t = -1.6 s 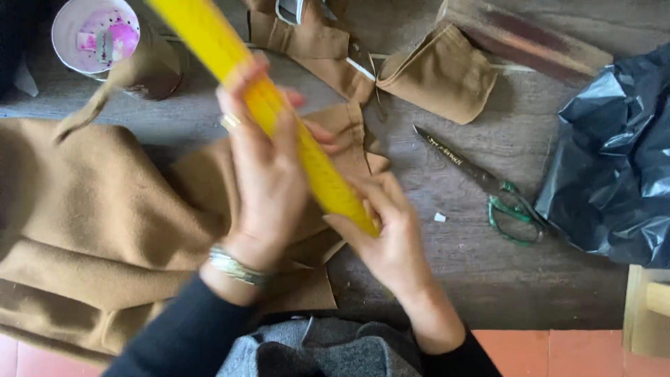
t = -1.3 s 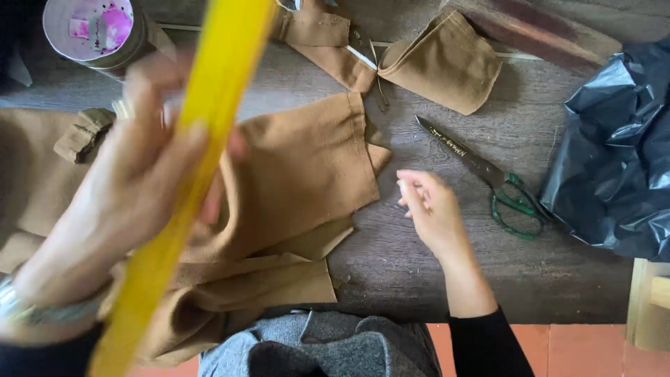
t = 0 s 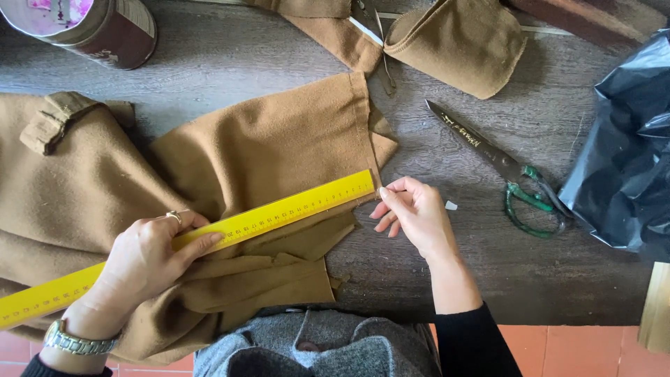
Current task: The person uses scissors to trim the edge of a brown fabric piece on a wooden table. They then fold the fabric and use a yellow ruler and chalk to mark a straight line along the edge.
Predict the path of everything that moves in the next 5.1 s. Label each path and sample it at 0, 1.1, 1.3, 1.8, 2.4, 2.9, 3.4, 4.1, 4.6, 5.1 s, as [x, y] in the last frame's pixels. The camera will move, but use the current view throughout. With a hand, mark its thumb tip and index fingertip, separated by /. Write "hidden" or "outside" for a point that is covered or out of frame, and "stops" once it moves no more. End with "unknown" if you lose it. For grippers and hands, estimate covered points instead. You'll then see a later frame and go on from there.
yellow ruler: [173, 251] [99, 97] [99, 18] [471, 54] [529, 63] [546, 79] stops
large brown fabric garment: [167, 209] [167, 209] [167, 209] [167, 209] [167, 209] [167, 209] [71, 242] [33, 255] [83, 239] [62, 241]
small brown fabric strip: [57, 119] [57, 119] [57, 119] [57, 119] [118, 64] outside stops
left hand: [216, 239]/[207, 235] [82, 137]/[79, 137] outside [294, 166]/[296, 167] [82, 53]/[110, 57] [304, 203]/[297, 144] [252, 216]/[253, 215] [206, 181]/[200, 159] [184, 285]/[195, 279] [172, 328]/[168, 305]
right hand: [381, 193]/[379, 199] [397, 173]/[390, 176] [321, 216]/[346, 140] [532, 176]/[522, 187] [589, 145]/[588, 162] [434, 175]/[435, 157] [332, 124]/[315, 101] [408, 231]/[401, 240] [436, 225]/[437, 237] [416, 234]/[396, 242]

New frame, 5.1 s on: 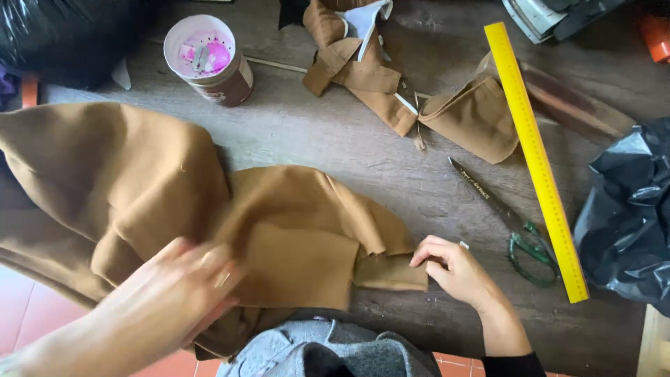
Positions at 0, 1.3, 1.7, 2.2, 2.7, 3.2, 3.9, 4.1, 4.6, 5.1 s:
large brown fabric garment: [194, 215] [218, 224] [221, 222] [220, 240] [211, 194] [209, 187] [217, 188] [219, 191] [215, 197] [222, 202]
left hand: [222, 314]/[223, 293] [255, 167]/[274, 157] [240, 183]/[224, 176] [246, 226]/[240, 206] [194, 121]/[191, 108] [284, 213]/[279, 199] [311, 227]/[307, 220] [319, 271]/[324, 263] [288, 272]/[283, 269] [285, 220]/[302, 198]
right hand: [432, 265]/[414, 270] [439, 201]/[417, 203] [386, 239]/[399, 234] [413, 225]/[419, 225] [373, 196]/[378, 206] [388, 171]/[394, 175] [389, 172]/[395, 177] [398, 174]/[388, 181] [401, 174]/[410, 192] [409, 186]/[391, 193]

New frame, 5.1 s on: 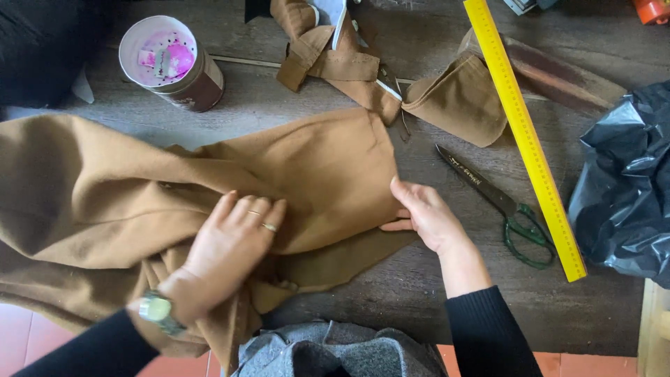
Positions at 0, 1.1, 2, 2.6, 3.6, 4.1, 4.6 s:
large brown fabric garment: [188, 220] [191, 241] [198, 249] [229, 252] [265, 234] [277, 228] [280, 227]
left hand: [263, 229]/[279, 204] [312, 268]/[327, 240] [318, 284]/[332, 251] [337, 303]/[344, 263] [352, 262]/[358, 253] [367, 261]/[371, 247] [389, 270]/[406, 249]
right hand: [390, 180]/[375, 188] [399, 236]/[409, 219] [383, 271]/[379, 257] [404, 273]/[394, 259] [416, 266]/[415, 250] [426, 266]/[425, 254] [428, 265]/[426, 253]

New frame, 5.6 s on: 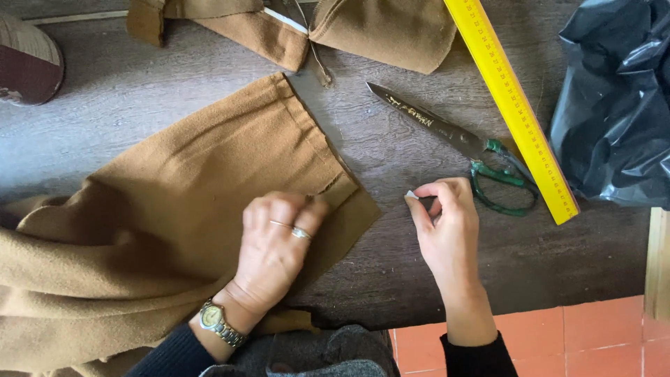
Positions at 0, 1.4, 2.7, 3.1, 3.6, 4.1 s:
large brown fabric garment: [162, 236] [157, 240] [148, 247] [149, 248] [150, 248] [159, 240]
small white chalk piece: [411, 195] hidden [343, 183] [338, 184] [337, 183] [435, 197]
left hand: [310, 223]/[320, 209] [340, 255]/[374, 228] [328, 189]/[330, 185] [329, 189]/[331, 186] [329, 190]/[330, 189] [306, 242]/[295, 208]
right hand: [411, 198]/[422, 195] [389, 229]/[388, 232] [349, 184]/[351, 182] [346, 186]/[348, 185] [343, 183]/[346, 183] [442, 202]/[443, 195]

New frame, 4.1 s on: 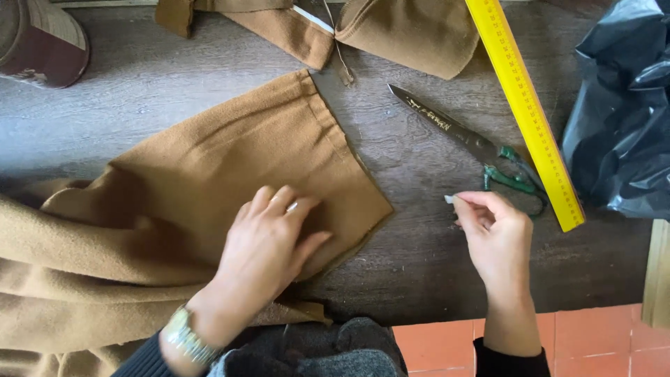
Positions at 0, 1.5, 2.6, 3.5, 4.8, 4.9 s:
large brown fabric garment: [173, 236] [173, 236] [173, 236] [173, 236] [158, 238] [154, 242]
left hand: [324, 237]/[315, 203] [342, 247]/[368, 224] [359, 250]/[372, 232] [357, 245]/[372, 235] [239, 302]/[253, 254] [253, 275]/[257, 201]
right hand: [456, 204]/[458, 197] [388, 250]/[387, 228] [396, 244]/[390, 225] [400, 229]/[389, 215] [380, 228]/[388, 219] [380, 226]/[388, 218]

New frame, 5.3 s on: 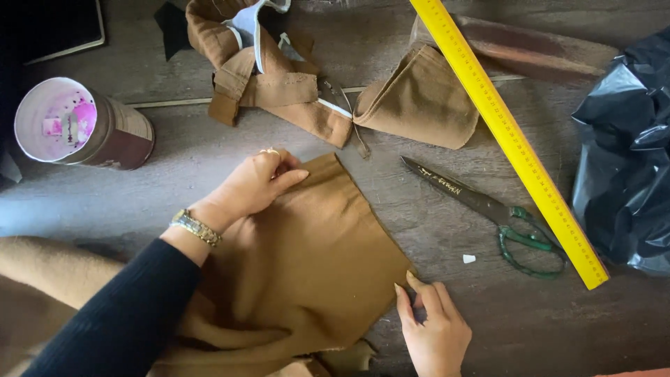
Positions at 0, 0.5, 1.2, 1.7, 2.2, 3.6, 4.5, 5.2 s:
large brown fabric garment: [215, 304] [226, 297] stops
small white chalk piece: [469, 259] [469, 259] [469, 259] [469, 259] [469, 259] [431, 270] [414, 280] [416, 276]
left hand: [303, 173]/[293, 170] [306, 170]/[299, 160] [329, 233]/[346, 208] [371, 321]/[394, 291] [371, 320]/[391, 297] [375, 319]/[395, 289] [376, 324]/[395, 289] [326, 265]/[364, 229]
right hand: [403, 283]/[408, 277] [403, 283]/[408, 277] [404, 282]/[409, 277] [413, 285]/[411, 280] [491, 272]/[485, 262] [436, 273]/[432, 262] [421, 282]/[420, 282] [424, 279]/[418, 278]

